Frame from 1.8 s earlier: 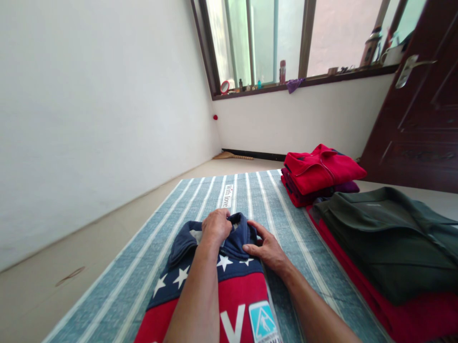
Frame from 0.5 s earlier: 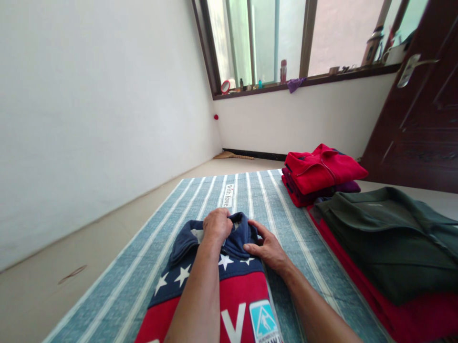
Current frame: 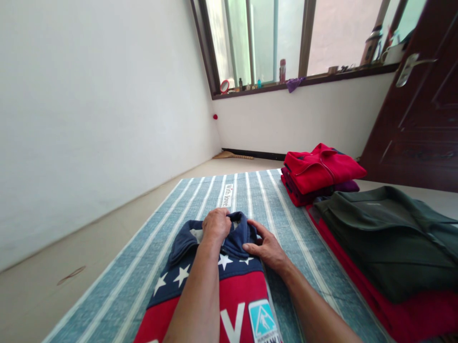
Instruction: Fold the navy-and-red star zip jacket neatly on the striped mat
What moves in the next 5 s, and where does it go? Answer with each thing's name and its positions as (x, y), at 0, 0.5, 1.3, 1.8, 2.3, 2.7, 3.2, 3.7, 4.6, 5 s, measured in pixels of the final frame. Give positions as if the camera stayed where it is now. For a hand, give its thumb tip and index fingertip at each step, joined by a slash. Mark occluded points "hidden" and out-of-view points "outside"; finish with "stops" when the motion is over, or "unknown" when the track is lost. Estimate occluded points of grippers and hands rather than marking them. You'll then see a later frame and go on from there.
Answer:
navy-and-red star zip jacket: (205, 290) (206, 289) (206, 290) (204, 286) (204, 286) (209, 297) (216, 307) (212, 310) (219, 308) (218, 306)
left hand: (227, 219)/(231, 216) (226, 216)/(230, 213) (223, 214)/(222, 212) (222, 216)/(226, 213) (229, 199)/(230, 205) (248, 228)/(246, 224) (264, 278)/(247, 250) (175, 273)/(177, 266) (177, 271)/(175, 270) (179, 269)/(178, 266)
right hand: (243, 248)/(246, 221) (243, 248)/(246, 221) (243, 248)/(246, 221) (243, 248)/(246, 220) (243, 247)/(246, 220) (245, 248)/(247, 222) (247, 249)/(249, 226) stops

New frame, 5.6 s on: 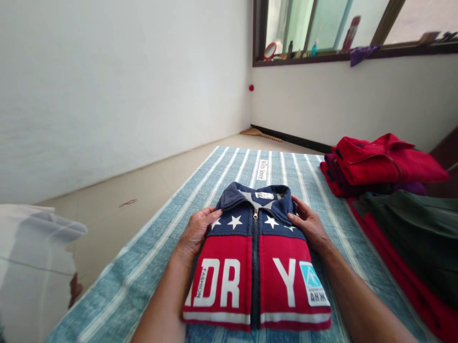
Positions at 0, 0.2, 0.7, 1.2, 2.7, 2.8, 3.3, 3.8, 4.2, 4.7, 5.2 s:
left hand: (225, 214)/(224, 211) (225, 216)/(225, 214) (228, 221)/(229, 215) (229, 221)/(228, 215) (263, 226)/(260, 208) (283, 237)/(276, 211) (285, 240)/(268, 210) unknown
right hand: (288, 214)/(290, 197) (288, 214)/(290, 197) (288, 214)/(290, 197) (288, 215)/(290, 197) (287, 214)/(289, 196) (287, 214)/(289, 196) (289, 212)/(289, 195) (296, 207)/(299, 222) (296, 227)/(301, 237) (294, 217)/(296, 223) (295, 215)/(296, 221)

